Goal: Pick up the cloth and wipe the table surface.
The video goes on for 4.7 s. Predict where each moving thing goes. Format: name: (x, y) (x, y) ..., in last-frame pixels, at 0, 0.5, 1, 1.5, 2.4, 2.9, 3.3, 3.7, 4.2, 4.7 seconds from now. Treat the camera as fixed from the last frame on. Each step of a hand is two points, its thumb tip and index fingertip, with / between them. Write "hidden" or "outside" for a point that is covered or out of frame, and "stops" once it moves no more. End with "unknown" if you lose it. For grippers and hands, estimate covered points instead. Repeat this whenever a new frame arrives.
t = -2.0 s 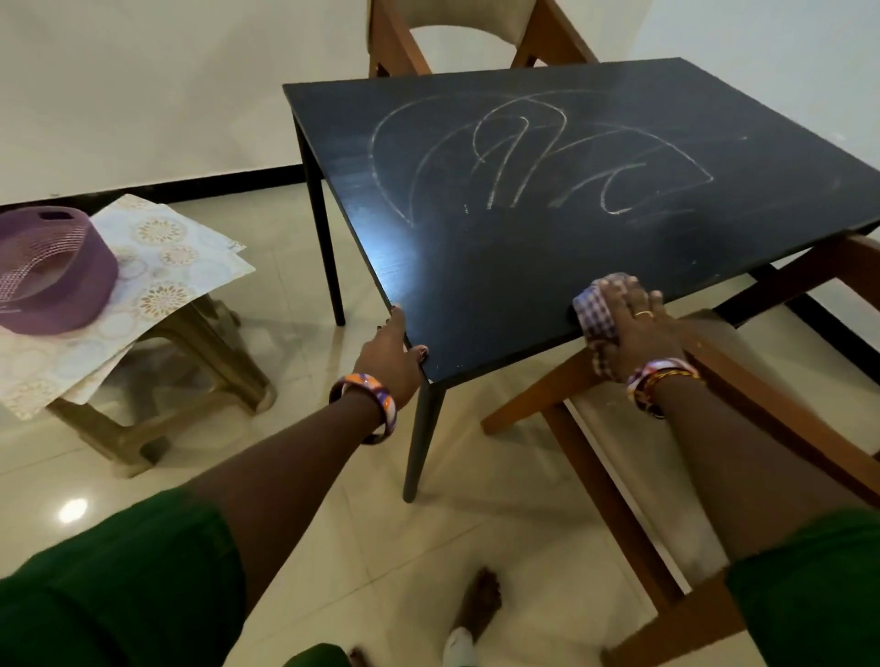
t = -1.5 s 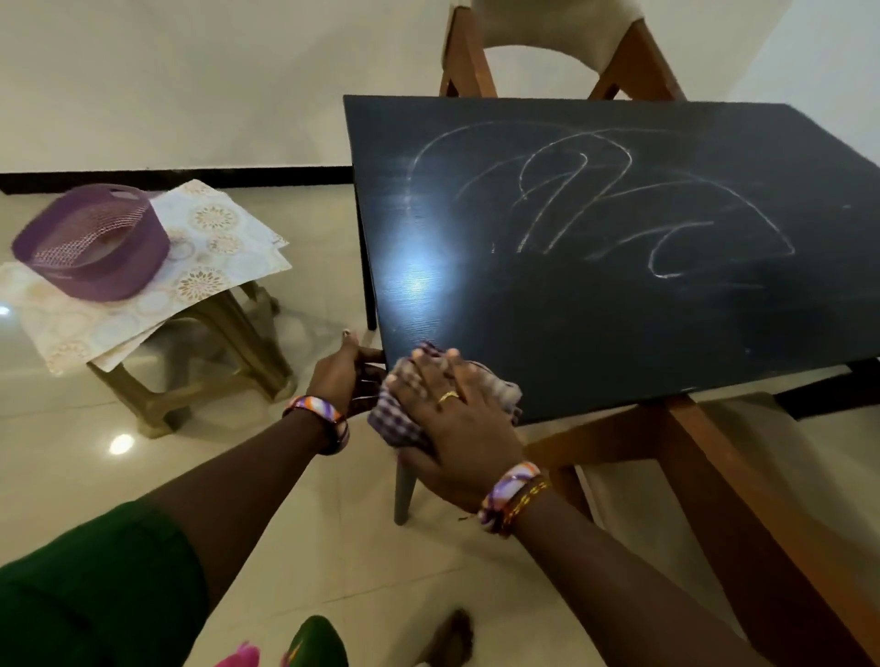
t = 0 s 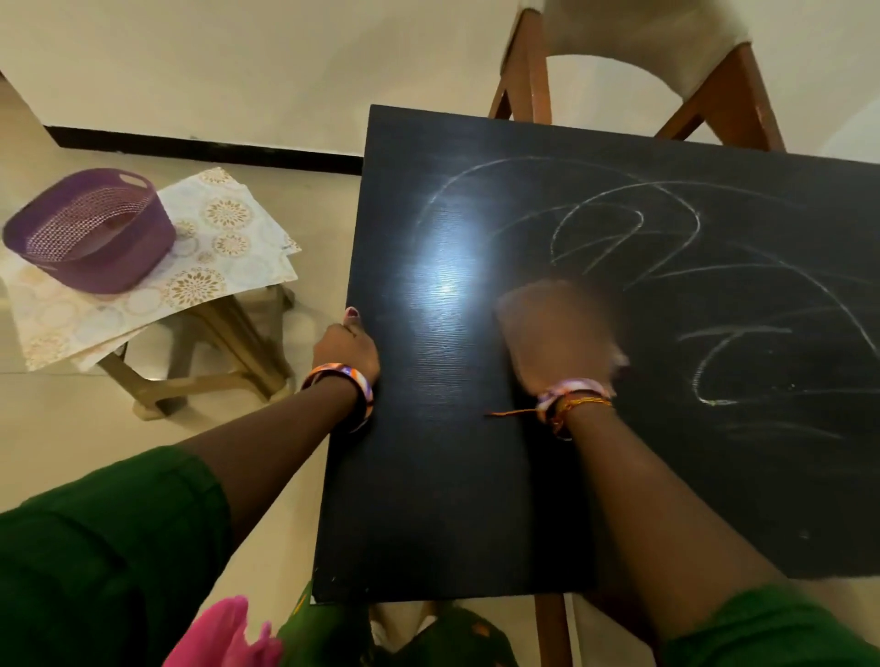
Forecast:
purple and white checkered cloth: (561, 319) (449, 318) (606, 276) (582, 270) (552, 246) (440, 222) (389, 258) (375, 249) (373, 229) (386, 172)
left hand: (346, 307)/(346, 339) (343, 302)/(341, 338) (343, 298)/(343, 343) (345, 300)/(345, 344) (336, 297)/(332, 340) (334, 301)/(336, 340) (329, 302)/(340, 338) (333, 302)/(347, 342) (334, 297)/(343, 347) (366, 258)/(343, 250)
right hand: (513, 317)/(530, 289) (418, 334)/(415, 285) (578, 267)/(609, 253) (551, 261)/(563, 244) (527, 257)/(547, 225) (414, 235)/(417, 200) (366, 267)/(355, 228) (351, 274)/(340, 236) (343, 247)/(340, 221) (366, 174)/(373, 150)

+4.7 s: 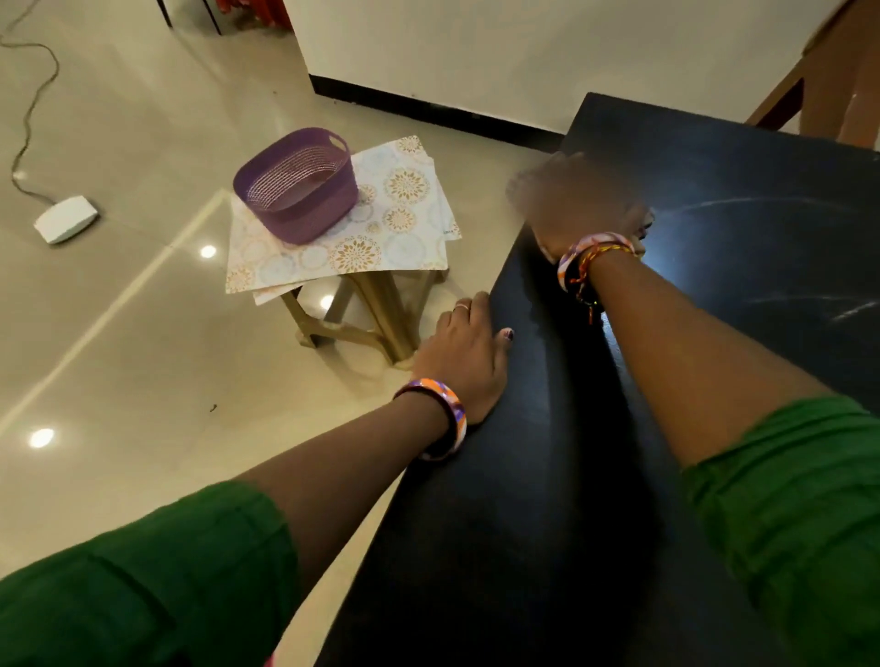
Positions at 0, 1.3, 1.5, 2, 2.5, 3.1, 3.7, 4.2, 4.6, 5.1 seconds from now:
purple and white checkered cloth: (572, 193) (641, 119) (650, 109) outside outside outside (831, 336) (729, 337) outside (858, 532)
left hand: (504, 308)/(483, 285) (601, 174)/(600, 145) (616, 180)/(615, 167) (675, 194)/(656, 158) (670, 201)/(672, 172) (650, 251)/(653, 211) (622, 298)/(625, 251) (619, 304)/(621, 257) (622, 306)/(623, 257) (567, 375)/(574, 322)

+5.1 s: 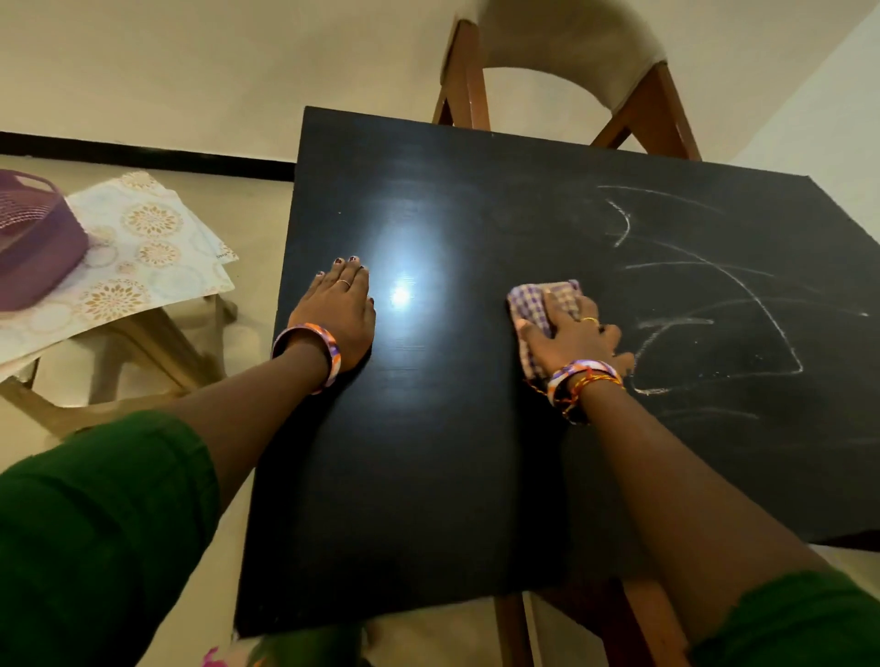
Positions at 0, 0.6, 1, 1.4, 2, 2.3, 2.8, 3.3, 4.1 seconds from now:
purple and white checkered cloth: (547, 316) (616, 481) (640, 502) (707, 487) (706, 504) (617, 523) (740, 493) (770, 448) (779, 423)
left hand: (367, 293)/(359, 258) (448, 487)/(427, 426) (453, 488)/(429, 430) (455, 487)/(431, 431) (459, 490)/(423, 425) (460, 488)/(424, 426) (508, 468)/(468, 417) (571, 404)/(554, 376) (573, 331)/(560, 313)
right hand: (524, 320)/(548, 295) (596, 501)/(617, 443) (607, 525)/(636, 468) (684, 494)/(716, 453) (680, 521)/(686, 458) (604, 554)/(620, 485) (719, 490)/(758, 462) (752, 457)/(785, 433) (731, 419)/(773, 411)

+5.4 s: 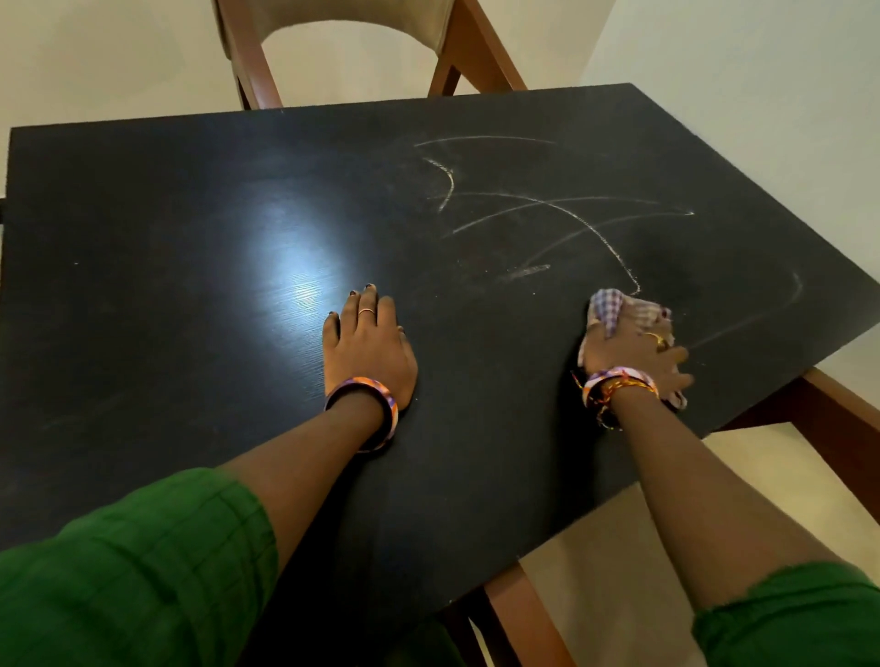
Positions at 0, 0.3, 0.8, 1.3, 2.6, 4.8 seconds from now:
purple and white checkered cloth: (623, 320) (454, 295) (535, 300) (608, 280) (538, 218) hidden
left hand: (396, 325)/(384, 294) (395, 325)/(384, 295) (395, 324)/(382, 291) (395, 323)/(382, 291) (375, 238)/(360, 213) (335, 176)/(309, 151)
right hand: (600, 317)/(640, 317) (441, 309)/(465, 278) (505, 313)/(542, 295) (564, 264)/(582, 254) (520, 221)/(544, 209) unknown

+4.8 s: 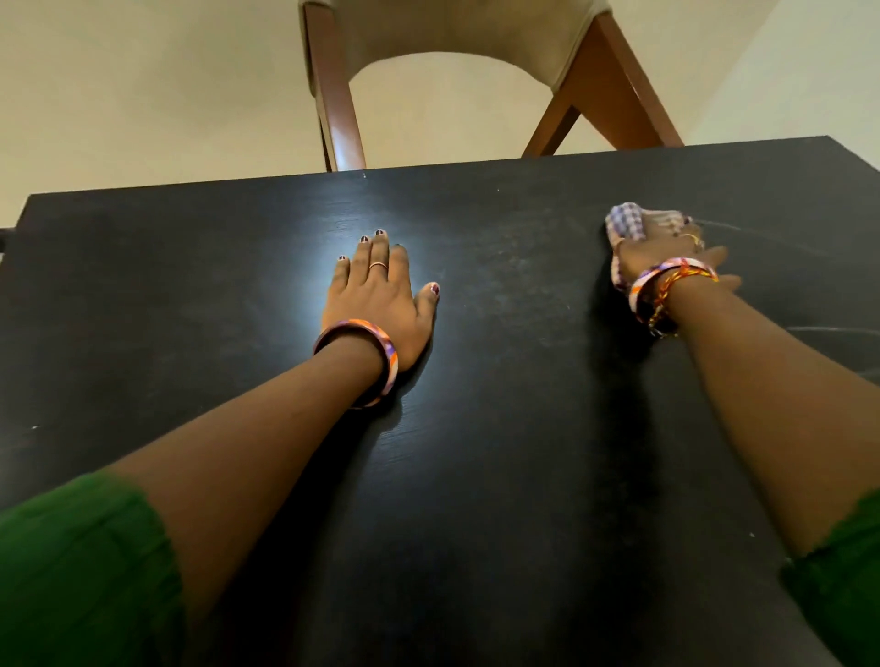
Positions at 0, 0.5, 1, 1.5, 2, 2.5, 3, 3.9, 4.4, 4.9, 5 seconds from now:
purple and white checkered cloth: hidden hidden (632, 230) outside outside outside outside hidden hidden hidden hidden
left hand: (427, 280)/(394, 238) (434, 237)/(397, 199) (479, 301)/(451, 250) (543, 557)/(497, 451) outside/(551, 597) outside outside unknown

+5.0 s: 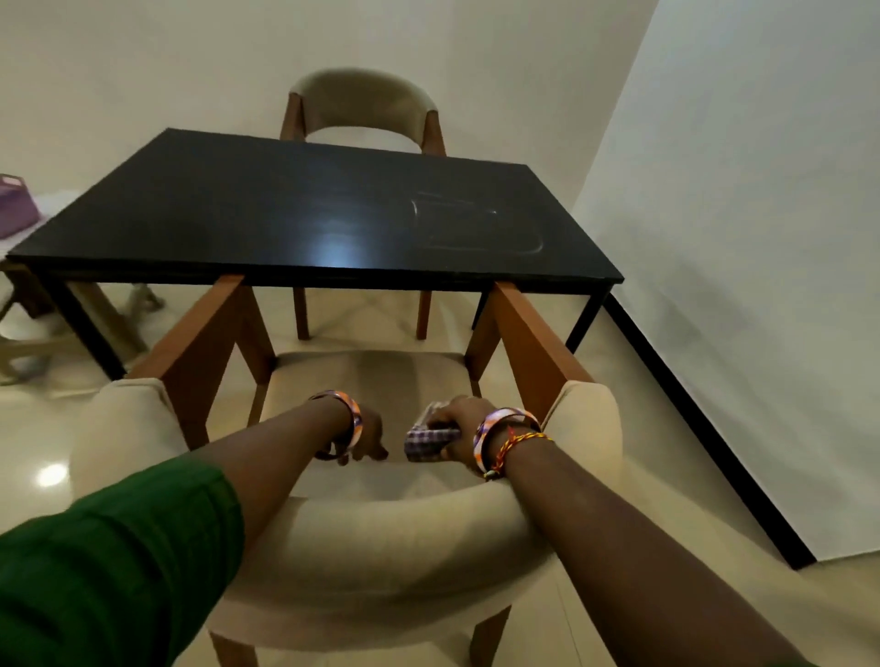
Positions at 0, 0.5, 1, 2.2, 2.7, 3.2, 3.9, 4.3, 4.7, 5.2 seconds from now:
purple and white checkered cloth: (432, 436) (461, 394) (519, 284) (560, 234) (555, 222) (543, 204) (545, 206) (578, 249) (540, 203) (521, 210)
left hand: (367, 447)/(356, 449) (406, 422)/(397, 421) (494, 302)/(483, 306) (556, 275)/(541, 279) (541, 264)/(535, 285) (571, 268)/(566, 287) (571, 267)/(558, 269) (572, 270)/(564, 287) (568, 271)/(565, 291) (569, 273)/(563, 294)
right hand: (437, 445)/(422, 421) (471, 403)/(453, 385) (529, 295)/(509, 276) (567, 233)/(541, 228) (565, 228)/(536, 222) (548, 207)/(529, 197) (551, 209)/(532, 201) (587, 250)/(564, 243) (544, 206)/(530, 200) (530, 210)/(510, 206)

